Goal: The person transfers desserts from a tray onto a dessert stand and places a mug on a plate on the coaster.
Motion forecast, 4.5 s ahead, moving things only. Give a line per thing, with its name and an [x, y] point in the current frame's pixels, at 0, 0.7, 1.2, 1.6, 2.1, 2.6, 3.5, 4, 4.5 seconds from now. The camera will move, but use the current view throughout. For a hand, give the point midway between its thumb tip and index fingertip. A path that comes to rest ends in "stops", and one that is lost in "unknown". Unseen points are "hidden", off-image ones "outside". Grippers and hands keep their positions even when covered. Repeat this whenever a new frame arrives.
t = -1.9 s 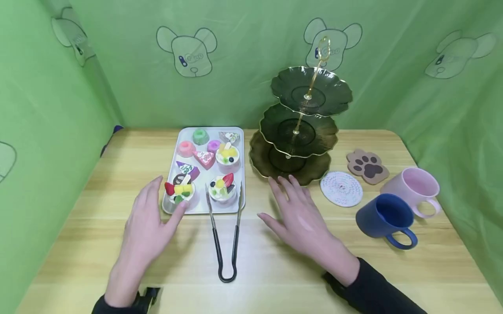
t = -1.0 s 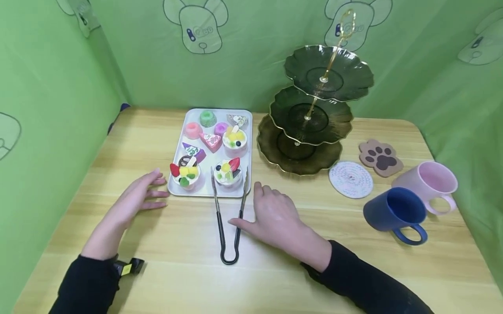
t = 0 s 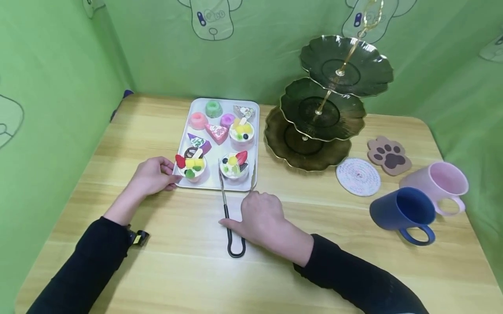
metal tongs with black handle: [237, 209] [255, 204] [261, 198] [261, 196] [269, 189] [269, 188] [280, 185] [329, 192] [351, 183]
cup dessert with strawberry and blueberry: [234, 166] [234, 166] [234, 166] [234, 166] [234, 166] [234, 167] [242, 160] [295, 161] [323, 151]
right hand: [239, 222] [264, 215] [270, 203] [261, 192] [270, 192] [271, 190] [280, 188] [326, 194] [348, 182]

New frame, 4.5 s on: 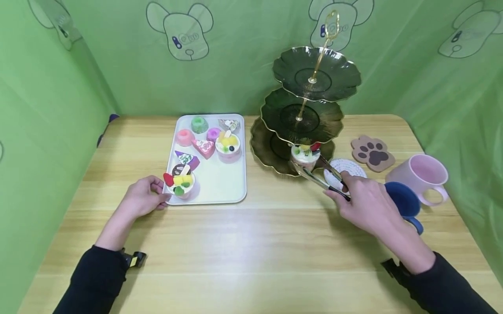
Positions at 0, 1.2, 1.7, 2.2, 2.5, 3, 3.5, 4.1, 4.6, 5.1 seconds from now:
metal tongs with black handle: [335, 184] [329, 161] [337, 173] [292, 191] [263, 178] [252, 168] [254, 170] [280, 177] [300, 175] [303, 168]
cup dessert with strawberry and blueberry: [306, 155] [308, 142] stops
cup dessert with yellow fruit and blueberry: [228, 146] [228, 146] [228, 146] [228, 146] [228, 146] [227, 145] [227, 148] [251, 149] [272, 147] [278, 142]
right hand: [333, 183] [331, 168] [340, 180] [293, 196] [265, 187] [255, 174] [257, 177] [281, 182] [300, 181] [302, 176]

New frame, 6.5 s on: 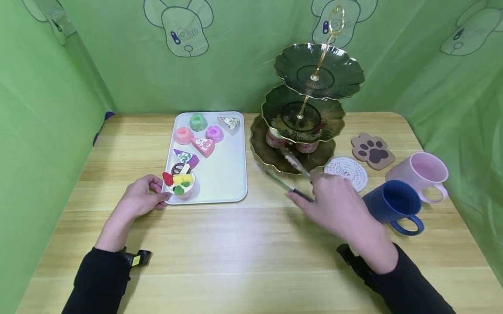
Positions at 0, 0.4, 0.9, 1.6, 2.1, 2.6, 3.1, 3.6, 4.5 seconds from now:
metal tongs with black handle: [302, 184] [261, 206] [222, 203] [219, 199] [269, 191] [319, 192] [322, 181] [319, 173] [322, 190]
cup dessert with chocolate, strawberry and mint: [181, 181] [181, 181] [181, 181] [184, 181] [235, 160] [288, 162] [295, 155] [294, 150] [289, 150]
right hand: [300, 193] [261, 206] [225, 203] [221, 200] [267, 191] [317, 200] [322, 190] [320, 183] [321, 196]

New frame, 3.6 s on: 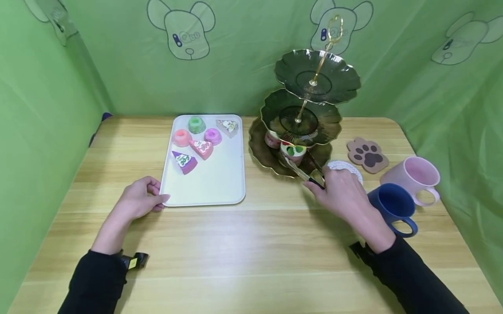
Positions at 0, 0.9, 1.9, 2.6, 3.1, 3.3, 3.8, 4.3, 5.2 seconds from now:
metal tongs with black handle: [317, 175] [320, 192] [264, 170] [248, 145] [246, 145] [246, 145] [250, 147] [295, 155] [354, 153]
gray cake slice: [229, 126] [229, 126] [229, 126] [229, 126] [229, 126] [228, 127] [226, 127] [261, 124] [324, 123]
right hand: [317, 185] [319, 198] [266, 171] [249, 148] [246, 148] [246, 149] [253, 152] [296, 154] [357, 164]

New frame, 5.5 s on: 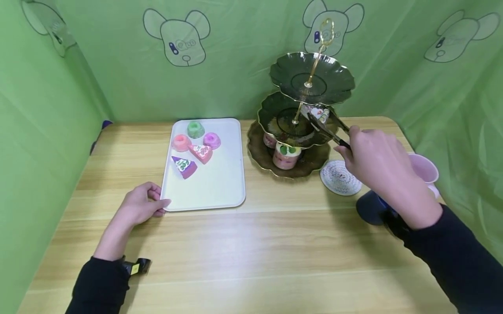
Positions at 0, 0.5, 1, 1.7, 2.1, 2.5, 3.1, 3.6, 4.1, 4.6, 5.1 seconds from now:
metal tongs with black handle: [344, 137] [335, 130] [336, 130] [351, 169] [299, 192] [255, 181] [229, 173] [225, 168] [225, 170] [244, 169] [295, 152]
gray cake slice: [317, 114] [308, 108] stops
pink cake slice: [202, 153] [202, 153] [202, 153] [202, 153] [202, 153] [202, 153] [202, 153] [201, 152] [201, 154] [210, 147] [257, 118]
right hand: [348, 150] [338, 139] [338, 141] [346, 168] [296, 188] [256, 182] [232, 174] [227, 171] [229, 174] [245, 170] [292, 153]

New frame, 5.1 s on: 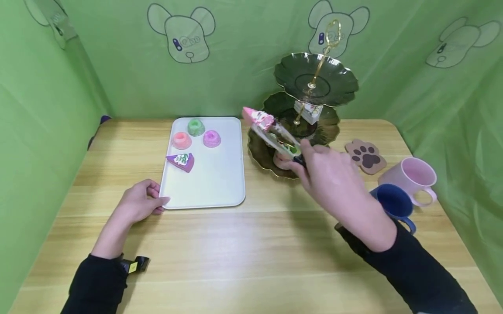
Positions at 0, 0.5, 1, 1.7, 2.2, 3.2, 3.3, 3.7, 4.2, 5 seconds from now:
metal tongs with black handle: [298, 152] [312, 139] [310, 136] [325, 155] [275, 179] [209, 176] [209, 174] [210, 173] [235, 179] [342, 164]
pink cake slice: [259, 118] [281, 110] [282, 109] [285, 112] stops
purple cake slice: [182, 161] [182, 161] [182, 161] [182, 161] [182, 161] [182, 161] [182, 161] [182, 161] [199, 164] [297, 129]
right hand: [295, 153] [313, 148] [312, 148] [325, 162] [272, 177] [212, 181] [213, 181] [214, 180] [236, 184] [338, 171]

